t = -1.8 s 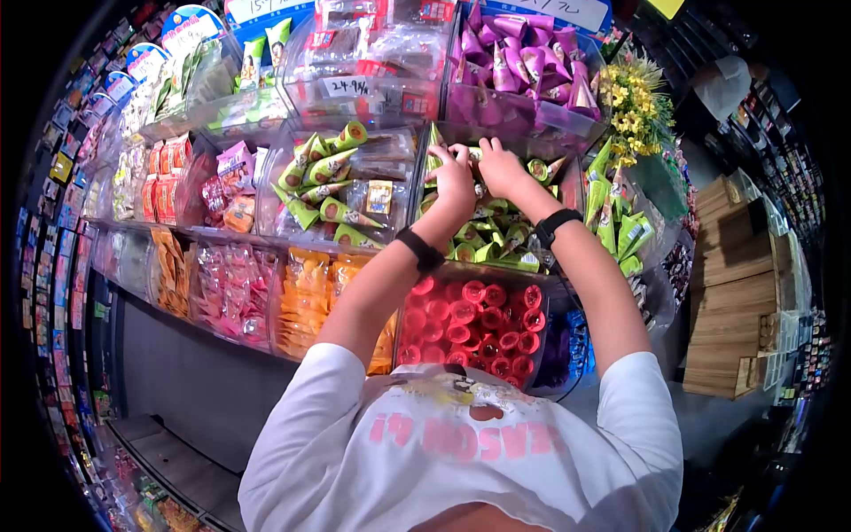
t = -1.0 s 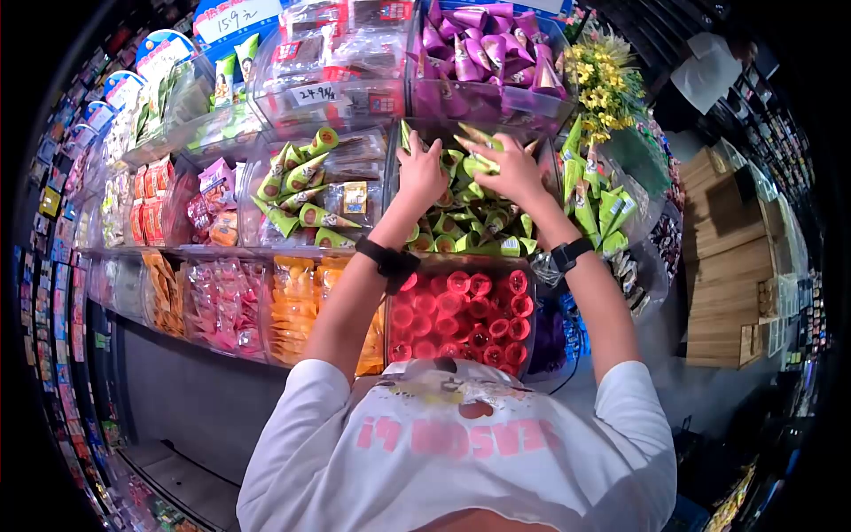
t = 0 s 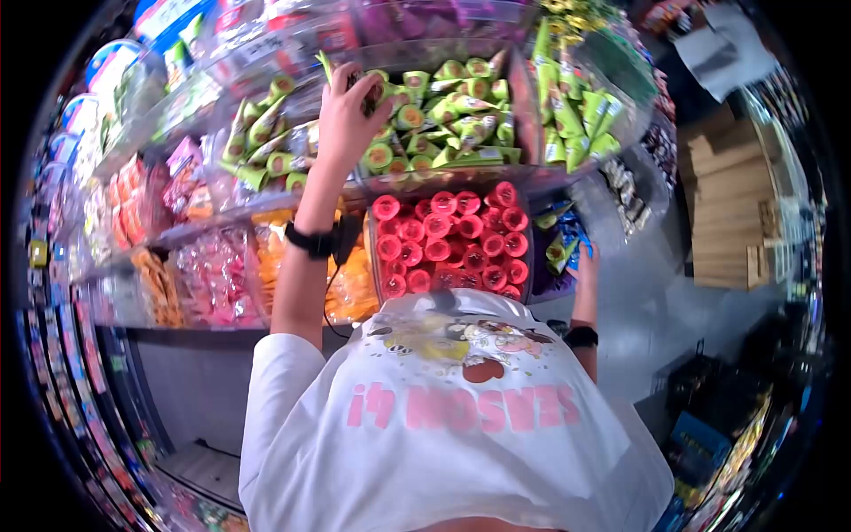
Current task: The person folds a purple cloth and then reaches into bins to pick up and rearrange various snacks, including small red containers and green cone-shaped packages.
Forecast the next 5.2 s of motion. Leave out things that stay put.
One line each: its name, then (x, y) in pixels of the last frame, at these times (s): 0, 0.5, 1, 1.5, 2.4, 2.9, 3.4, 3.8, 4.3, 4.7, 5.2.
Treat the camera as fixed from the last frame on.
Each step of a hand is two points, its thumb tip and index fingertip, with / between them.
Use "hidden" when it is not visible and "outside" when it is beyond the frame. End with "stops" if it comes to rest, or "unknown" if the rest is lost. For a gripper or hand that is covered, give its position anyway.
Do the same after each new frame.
green cone snack: (340, 77) (316, 254) (312, 257) (307, 260) (307, 260) (307, 260) hidden hidden hidden hidden hidden
bunch of green cone snacks: hidden hidden hidden (435, 116) (439, 120) (433, 95) (242, 169) (283, 263) (289, 280) (281, 273) (281, 273)
left hand: (388, 94)/(375, 75) (326, 249)/(305, 240) (369, 186)/(360, 156) (435, 149)/(419, 102) (427, 134)/(413, 108) (430, 108)/(409, 82) (289, 155)/(252, 153) (307, 259)/(271, 255) (306, 287)/(284, 271) (297, 291)/(270, 282) (289, 236)/(268, 213)
right hand: (581, 237)/(585, 238) (567, 202)/(567, 190) (485, 150)/(469, 90) (481, 148)/(463, 124) (470, 157)/(456, 127) (443, 128)/(444, 103) (305, 171)/(295, 133) (341, 264)/(311, 236) (362, 288)/(333, 253) (391, 198)/(382, 175) (473, 156)/(484, 118)

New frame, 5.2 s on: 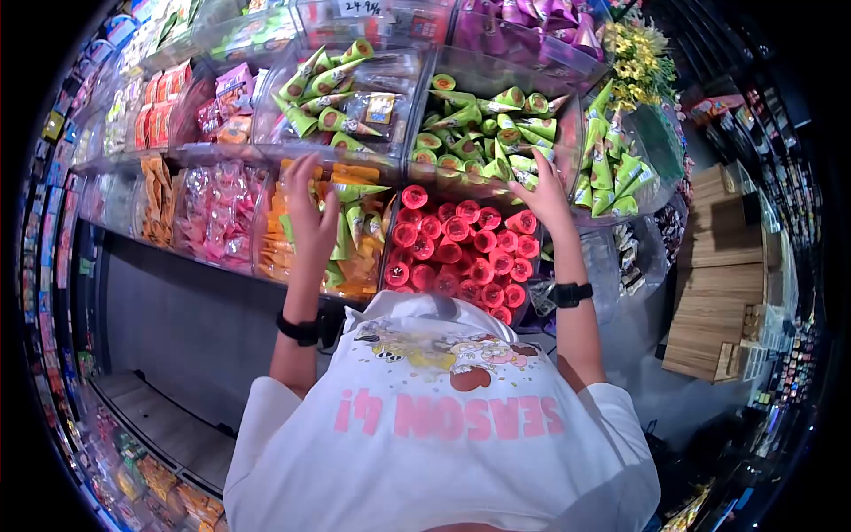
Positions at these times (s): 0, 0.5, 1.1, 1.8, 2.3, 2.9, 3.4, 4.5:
bunch of green cone snacks: hidden (478, 154) (479, 156) (481, 151) (492, 132) (363, 92) (349, 108) (335, 100)
left hand: (330, 183)/(319, 152) (468, 166)/(470, 127) (478, 178)/(472, 133) (476, 177)/(478, 132) (478, 139)/(480, 114) (356, 98)/(340, 83) (361, 128)/(347, 96) (377, 130)/(379, 103)
right hand: (514, 176)/(534, 147) (489, 182)/(486, 128) (488, 180)/(484, 137) (491, 178)/(486, 141) (500, 157)/(498, 129) (378, 112)/(372, 80) (397, 109)/(387, 74) (441, 168)/(422, 142)

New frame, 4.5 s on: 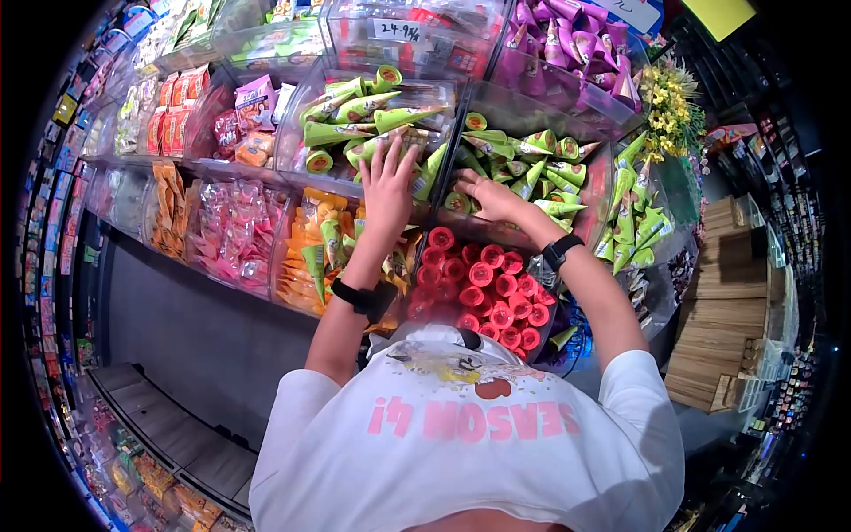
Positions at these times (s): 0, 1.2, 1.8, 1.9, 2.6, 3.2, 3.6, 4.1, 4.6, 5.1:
pair of green cone snacks: (461, 197) (449, 91) (442, 91) stops
green cone snack: hidden hidden hidden hidden (495, 134) (396, 88) (414, 106) (418, 120) stops
bunch of green cone snacks: hidden hidden hidden hidden hidden hidden hidden (536, 211) (545, 197) (545, 191)
left hand: (410, 171)/(415, 143) (460, 202)/(466, 166) (462, 204)/(468, 165) (461, 203)/(469, 165) (460, 203)/(469, 163) (462, 205)/(452, 198) (461, 202)/(462, 171) (511, 204)/(523, 178) (534, 181)/(531, 171) (517, 180)/(510, 172)
right hand: (470, 211)/(452, 182) (459, 78)/(457, 62) (509, 160)/(514, 120) (497, 164)/(499, 115) (496, 129)/(493, 121) (393, 111)/(377, 76) (415, 142)/(395, 105) (556, 212)/(564, 191) (535, 218)/(538, 194) (535, 213)/(544, 200)

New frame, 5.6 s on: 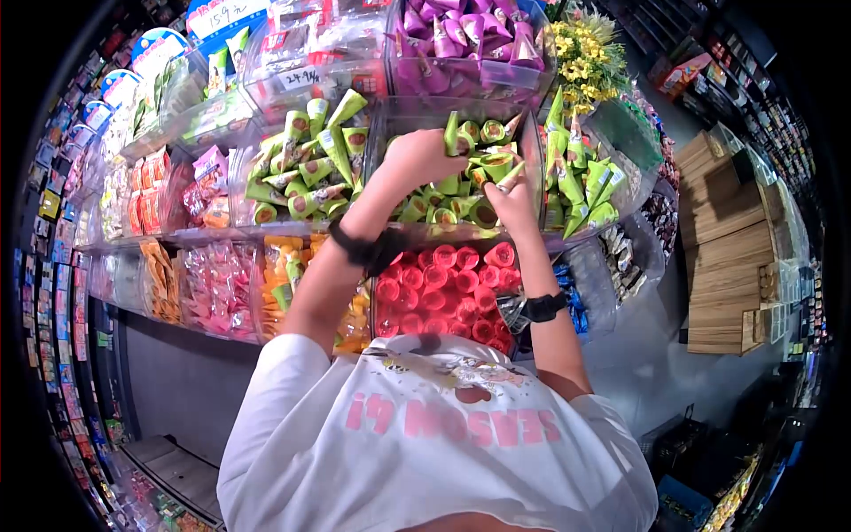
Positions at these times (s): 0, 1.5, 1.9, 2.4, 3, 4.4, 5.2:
bunch of green cone snacks: (479, 160) (328, 276) (309, 263) stops
bunch of green cone snacks: hidden hidden (434, 205) (433, 211) (442, 207) (415, 136) (314, 136)
left hand: (461, 163)/(440, 155) (337, 303)/(301, 245) (349, 290)/(333, 241) (373, 264)/(379, 234) (421, 223)/(427, 206) (385, 169)/(364, 136) (279, 156)/(251, 142)
right hand: (483, 179)/(499, 148) (449, 209)/(452, 176) (429, 227)/(422, 193) (443, 232)/(441, 197) (460, 224)/(440, 185) (412, 139)/(431, 90) (348, 137)/(344, 119)

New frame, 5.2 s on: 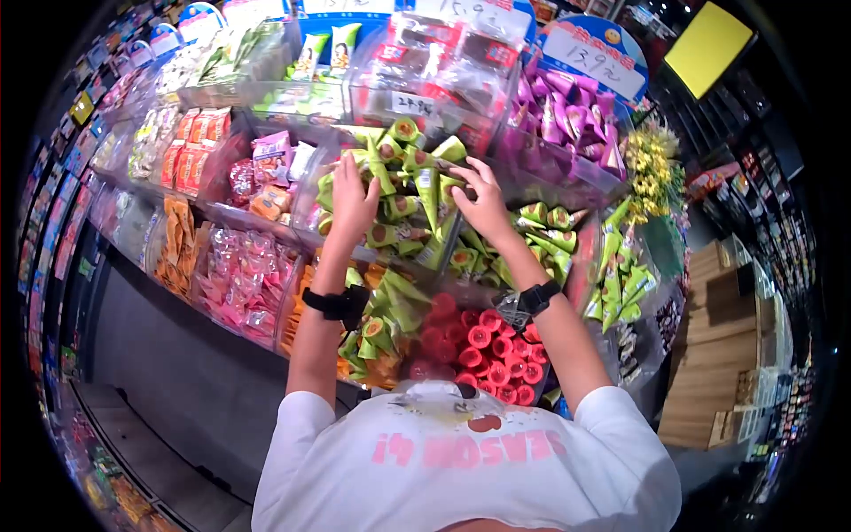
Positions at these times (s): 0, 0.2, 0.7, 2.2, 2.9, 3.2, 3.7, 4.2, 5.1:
bunch of green cone snacks: hidden (543, 219) (545, 220) (536, 214) (386, 145) (353, 177) (353, 186) (345, 194) (345, 194)
left hand: (373, 176)/(347, 149) (443, 215)/(439, 171) (530, 254)/(528, 206) (538, 229)/(542, 209) (411, 155)/(359, 142) (354, 189)/(313, 173) (345, 194)/(322, 181) (435, 206)/(439, 188) (527, 209)/(521, 221)
right hand: (454, 187)/(454, 167) (528, 237)/(541, 213) (543, 226)/(568, 227) (542, 206)/(540, 205) (421, 140)/(422, 124) (369, 211)/(368, 182) (519, 243)/(527, 230) (556, 238)/(570, 245) (565, 223)/(555, 230)

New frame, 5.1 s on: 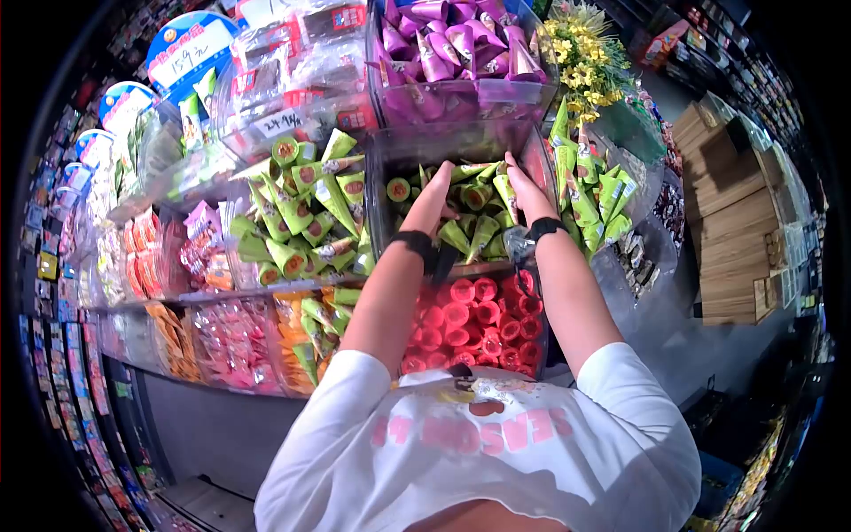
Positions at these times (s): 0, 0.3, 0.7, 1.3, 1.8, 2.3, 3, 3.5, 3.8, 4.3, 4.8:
large bunch of green cone snacks: (480, 189) (477, 190) (474, 189) (468, 180) (410, 176) (281, 342) (294, 323) stops
left hand: (453, 159)/(457, 172) (450, 159)/(451, 174) (453, 159)/(463, 171) (463, 172)/(439, 160) (387, 148)/(411, 146) (248, 359)/(259, 335) (278, 325)/(267, 323) (277, 328)/(267, 329) (267, 341)/(262, 336) (269, 362)/(258, 354) (361, 281)/(358, 258)
right hand: (508, 153)/(504, 162) (496, 157)/(501, 174) (490, 153)/(478, 171) (473, 157)/(466, 167) (418, 144)/(403, 148) (250, 345)/(254, 317) (300, 334)/(275, 310) (317, 324)/(291, 310) (307, 319)/(295, 308) (326, 312)/(319, 301) (503, 195)/(506, 188)

